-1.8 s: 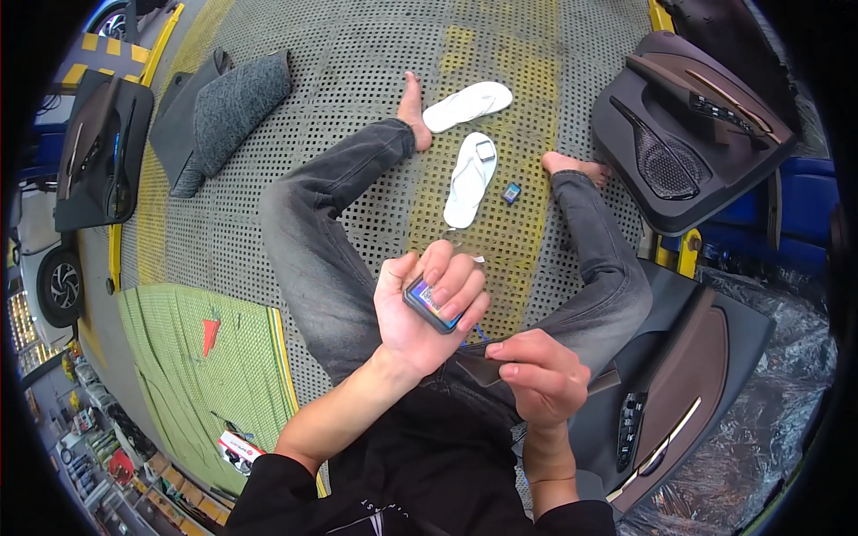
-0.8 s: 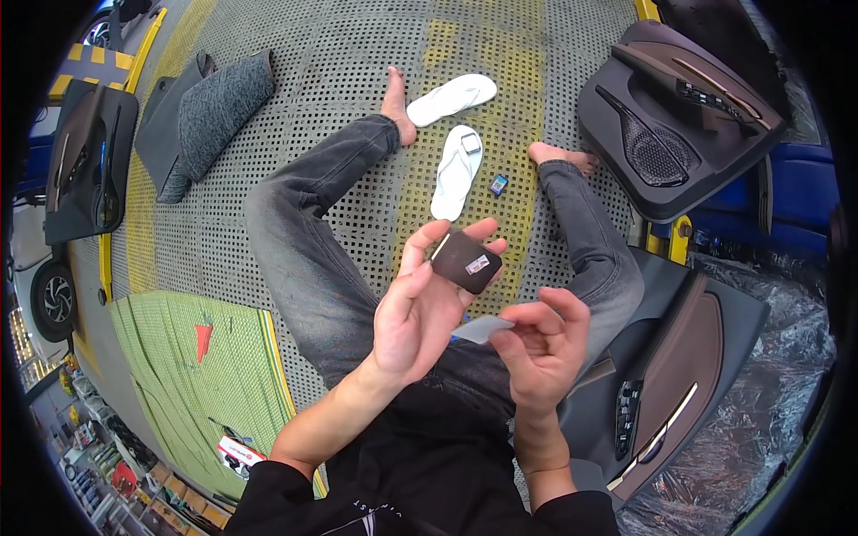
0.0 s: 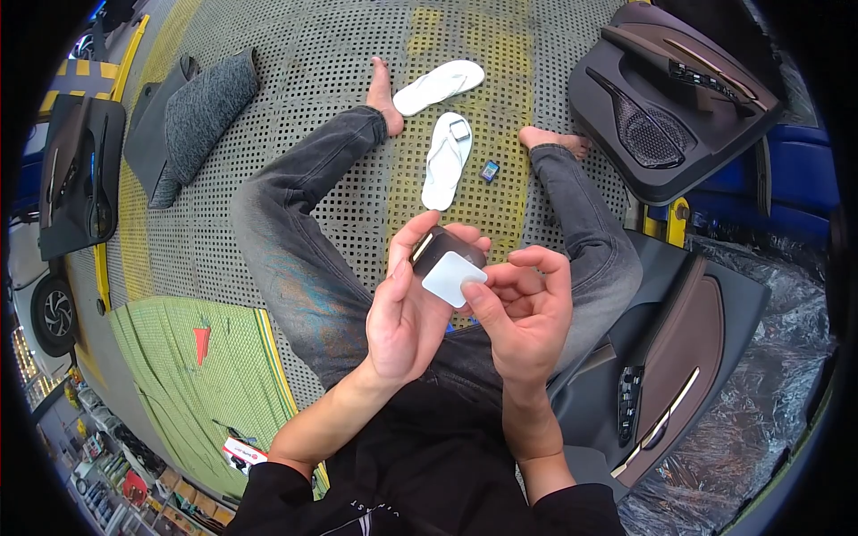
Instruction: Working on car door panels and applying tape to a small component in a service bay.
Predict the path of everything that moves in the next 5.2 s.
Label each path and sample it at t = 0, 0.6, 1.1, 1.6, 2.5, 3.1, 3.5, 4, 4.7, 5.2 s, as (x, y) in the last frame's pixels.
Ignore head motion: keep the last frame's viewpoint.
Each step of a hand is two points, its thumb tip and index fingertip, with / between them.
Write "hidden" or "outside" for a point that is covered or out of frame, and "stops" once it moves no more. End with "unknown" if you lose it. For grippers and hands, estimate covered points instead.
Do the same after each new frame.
small black module with holographic QR label: (444, 253) (403, 289) (456, 286) (457, 297) (456, 301) (446, 280) (419, 285) (408, 287) (442, 148) (442, 148)
square grey-white adhesive pad: (453, 279) (506, 314) (490, 335) (471, 319) (467, 307) (447, 290) (413, 291) (403, 294) (437, 181) hidden
white tape backing paper: (461, 239) (461, 239) (461, 239) (461, 239) (461, 239) (461, 239) (461, 239) (461, 239) (422, 242) (491, 225)
left hand: (400, 262)/(434, 214) (364, 257)/(410, 258) (431, 345)/(431, 241) (439, 356)/(434, 259) (448, 356)/(438, 267) (441, 303)/(424, 257) (404, 276)/(395, 259) (388, 298)/(380, 273) unknown
right hand: (472, 292)/(510, 258) (524, 325)/(538, 295) (508, 345)/(524, 313) (493, 327)/(505, 300) (487, 312)/(499, 288) (466, 292)/(493, 263) (429, 289)/(430, 277) (414, 290)/(413, 276) (434, 233)/(447, 220) (481, 237)/(486, 230)

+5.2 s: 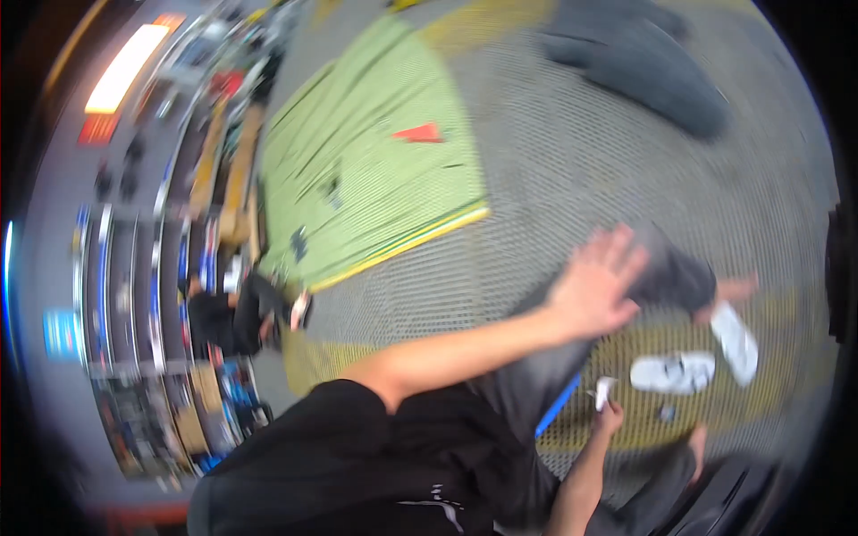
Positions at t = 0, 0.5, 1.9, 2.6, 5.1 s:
white tape backing paper: (605, 391) (616, 308) hidden hidden hidden
left hand: (608, 298)/(613, 244) (597, 332)/(610, 297) (260, 322)/(249, 319) (350, 357)/(319, 327) (260, 231)/(266, 233)
right hand: (593, 387)/(599, 388) (623, 326)/(627, 322) (688, 346)/(699, 312) (485, 333)/(487, 292) (242, 238)/(240, 238)

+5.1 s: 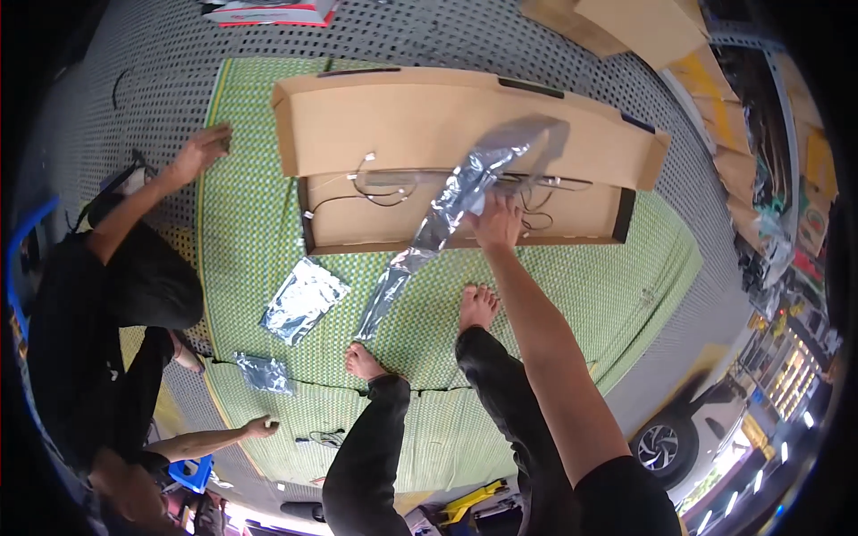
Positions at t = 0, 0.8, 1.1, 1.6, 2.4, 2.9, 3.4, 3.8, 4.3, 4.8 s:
small white tape piece: (477, 205) (479, 216) (479, 220) (450, 471) outside outside (206, 535) hidden hidden hidden
left hand: (340, 396)/(332, 395) (365, 345)/(365, 348) (377, 332)/(383, 333) (347, 447)/(334, 446) outside outside outside outside stops
right hand: (464, 216)/(482, 194) (478, 224)/(496, 193) (499, 231)/(513, 225) (454, 477)/(441, 461) outside outside outside/(205, 533) (196, 466)/(191, 461) (210, 471)/(208, 469) (212, 470)/(208, 467)

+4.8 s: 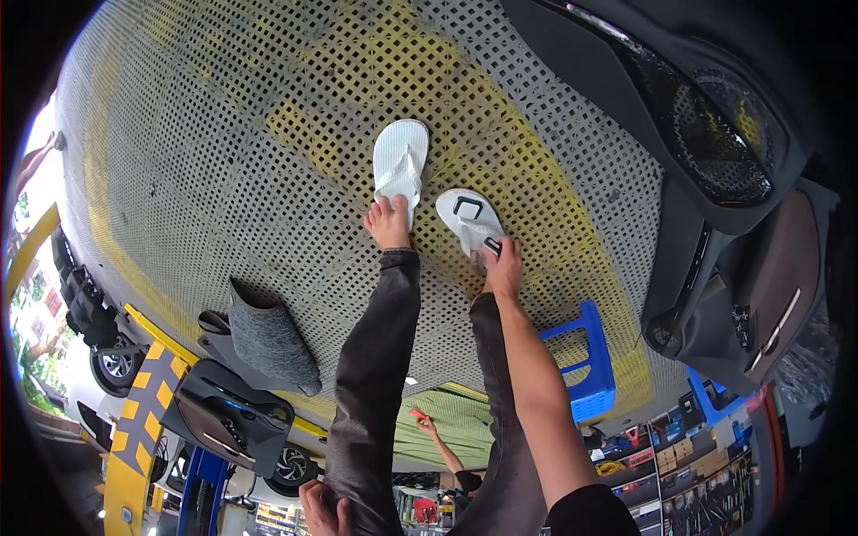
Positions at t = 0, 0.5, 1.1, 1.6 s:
small black module with holographic QR label: (492, 247) (482, 247) (471, 247) (473, 264)
small black module with white pad: (468, 209) (453, 216) (471, 247) (473, 264)
small white tape piece: hidden hidden (458, 248) (455, 272)
left hand: (345, 478)/(336, 471) (340, 480)/(331, 472) (344, 465)/(332, 455) (333, 491)/(322, 473)
right hand: (481, 252)/(497, 246) (463, 212)/(463, 195) (460, 251)/(478, 246) (465, 273)/(479, 260)

